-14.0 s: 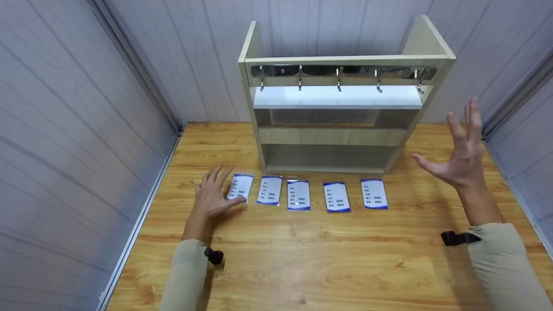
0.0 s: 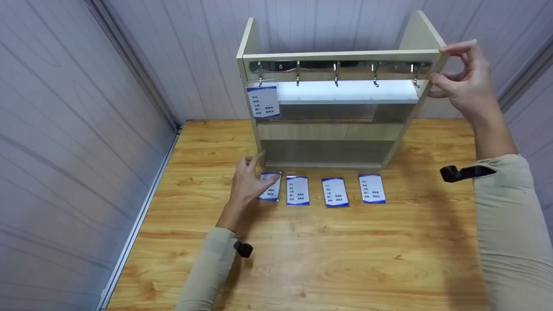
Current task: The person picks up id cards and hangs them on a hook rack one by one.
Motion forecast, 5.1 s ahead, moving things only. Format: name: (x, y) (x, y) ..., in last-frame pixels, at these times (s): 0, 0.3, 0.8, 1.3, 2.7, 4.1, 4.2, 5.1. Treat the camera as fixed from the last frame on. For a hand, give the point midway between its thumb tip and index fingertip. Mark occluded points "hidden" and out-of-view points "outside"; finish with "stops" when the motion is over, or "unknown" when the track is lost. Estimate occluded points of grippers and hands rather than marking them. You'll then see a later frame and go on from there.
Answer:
white and blue ID card: (270, 187) (270, 187) (270, 186) (270, 185) (272, 180) (277, 169) (278, 167) (294, 142)
left hand: (269, 163) (270, 171) (270, 175) (271, 177) (270, 177) (275, 166) (276, 164) (292, 137)

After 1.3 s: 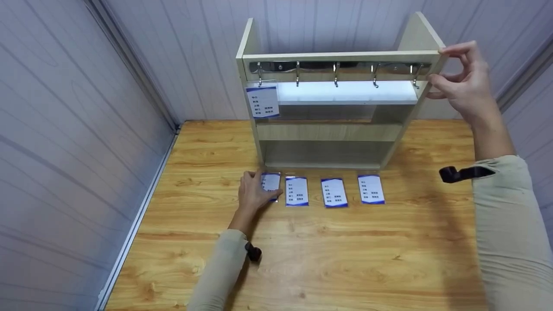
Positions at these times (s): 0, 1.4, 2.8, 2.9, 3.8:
white and blue ID card: (270, 186) (271, 181) (276, 169) (277, 167) (293, 142)
left hand: (270, 178) (269, 177) (274, 166) (275, 165) (292, 137)

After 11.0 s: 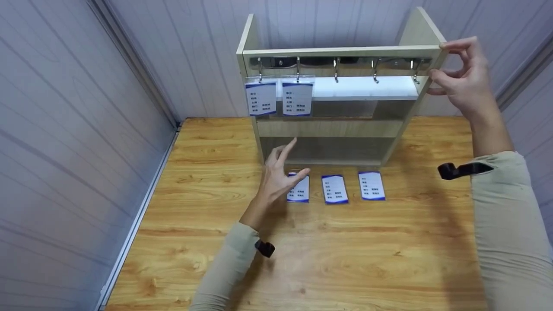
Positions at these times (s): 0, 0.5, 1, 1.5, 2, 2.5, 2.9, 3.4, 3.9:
left hand: (299, 152) (304, 165) (302, 171) (301, 175) (302, 176) (301, 180) stops

